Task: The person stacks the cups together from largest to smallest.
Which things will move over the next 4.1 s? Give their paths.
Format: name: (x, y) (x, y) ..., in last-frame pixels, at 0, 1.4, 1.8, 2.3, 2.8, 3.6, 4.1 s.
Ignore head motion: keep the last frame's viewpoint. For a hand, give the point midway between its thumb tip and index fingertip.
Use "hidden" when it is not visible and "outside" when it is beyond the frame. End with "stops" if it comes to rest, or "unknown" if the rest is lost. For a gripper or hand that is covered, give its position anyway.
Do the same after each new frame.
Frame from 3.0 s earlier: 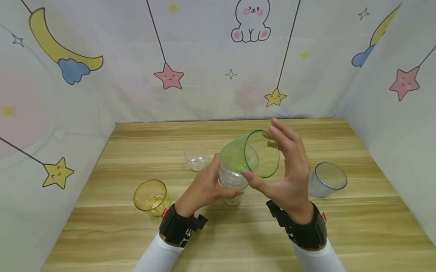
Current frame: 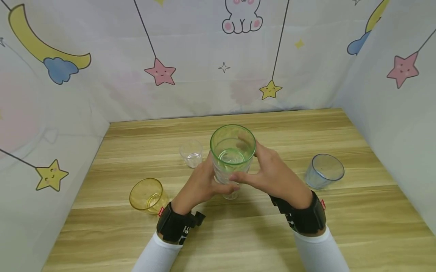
right hand: (228, 155) (248, 155) (254, 153) (261, 150) (268, 147) (284, 144) (293, 143)

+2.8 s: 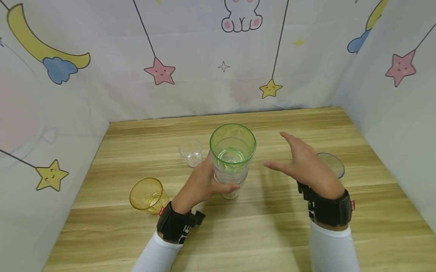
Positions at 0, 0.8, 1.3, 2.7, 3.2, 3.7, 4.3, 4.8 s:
blue translucent cup: (328, 166) (328, 166) (328, 166) (328, 166) (316, 172) (314, 171) (308, 164) (305, 155)
right hand: (268, 146) (284, 143) (293, 142) (303, 149) (305, 154) (305, 156) (303, 148) (304, 141)

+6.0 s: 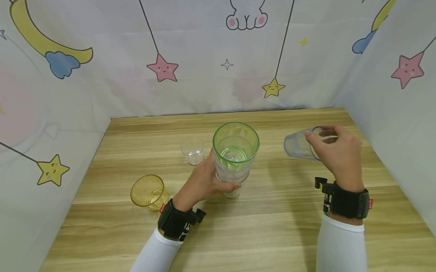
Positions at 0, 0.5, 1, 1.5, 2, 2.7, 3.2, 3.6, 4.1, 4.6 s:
blue translucent cup: (304, 144) (302, 140) (300, 136) (297, 135) (294, 133) (294, 133) (295, 133) (295, 134) (294, 136) (291, 137)
right hand: (308, 130) (308, 127) (309, 123) (308, 123) (309, 123) (311, 125) (317, 127) (316, 129) (315, 131) (311, 132)

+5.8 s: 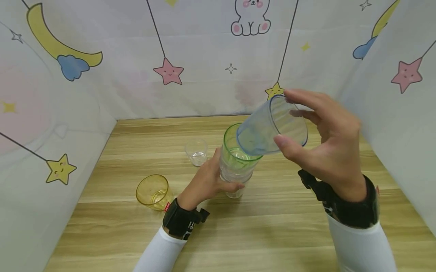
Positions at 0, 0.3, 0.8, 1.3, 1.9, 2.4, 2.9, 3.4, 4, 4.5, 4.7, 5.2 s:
blue translucent cup: (271, 127) (264, 129) (254, 133) (242, 138) stops
left hand: (233, 168) (233, 168) (233, 168) (234, 164) (233, 166) (232, 165) (225, 168) (214, 169) (190, 166) (180, 170) (176, 172) (171, 175)
right hand: (278, 115) (264, 117) (247, 120) (232, 129) (233, 129) (231, 143) (229, 155) (226, 160) (226, 163) stops

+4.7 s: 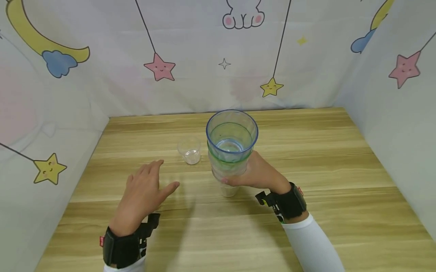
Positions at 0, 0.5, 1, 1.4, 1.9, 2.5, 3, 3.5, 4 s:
yellow translucent cup: (132, 195) (132, 195) (155, 190) (154, 189) (157, 184) (165, 173) (175, 166) (183, 159) (190, 154)
left hand: (167, 171) (163, 174) (157, 181) (156, 181) (160, 175) (168, 163) (173, 155) (178, 148) (178, 145)

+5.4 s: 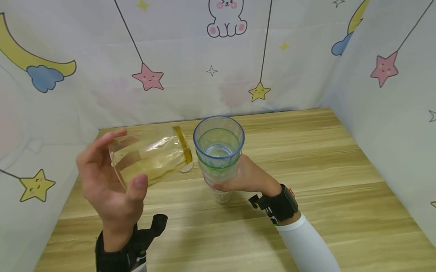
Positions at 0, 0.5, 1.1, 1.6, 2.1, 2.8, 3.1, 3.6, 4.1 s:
yellow translucent cup: (151, 157) (154, 147) (157, 142) (168, 137) (183, 134) (194, 132) (197, 131) (210, 134) (220, 129)
left hand: (128, 152) (128, 145) (132, 143) (142, 134) (169, 123) (194, 116) (198, 116) (223, 122) (231, 118)

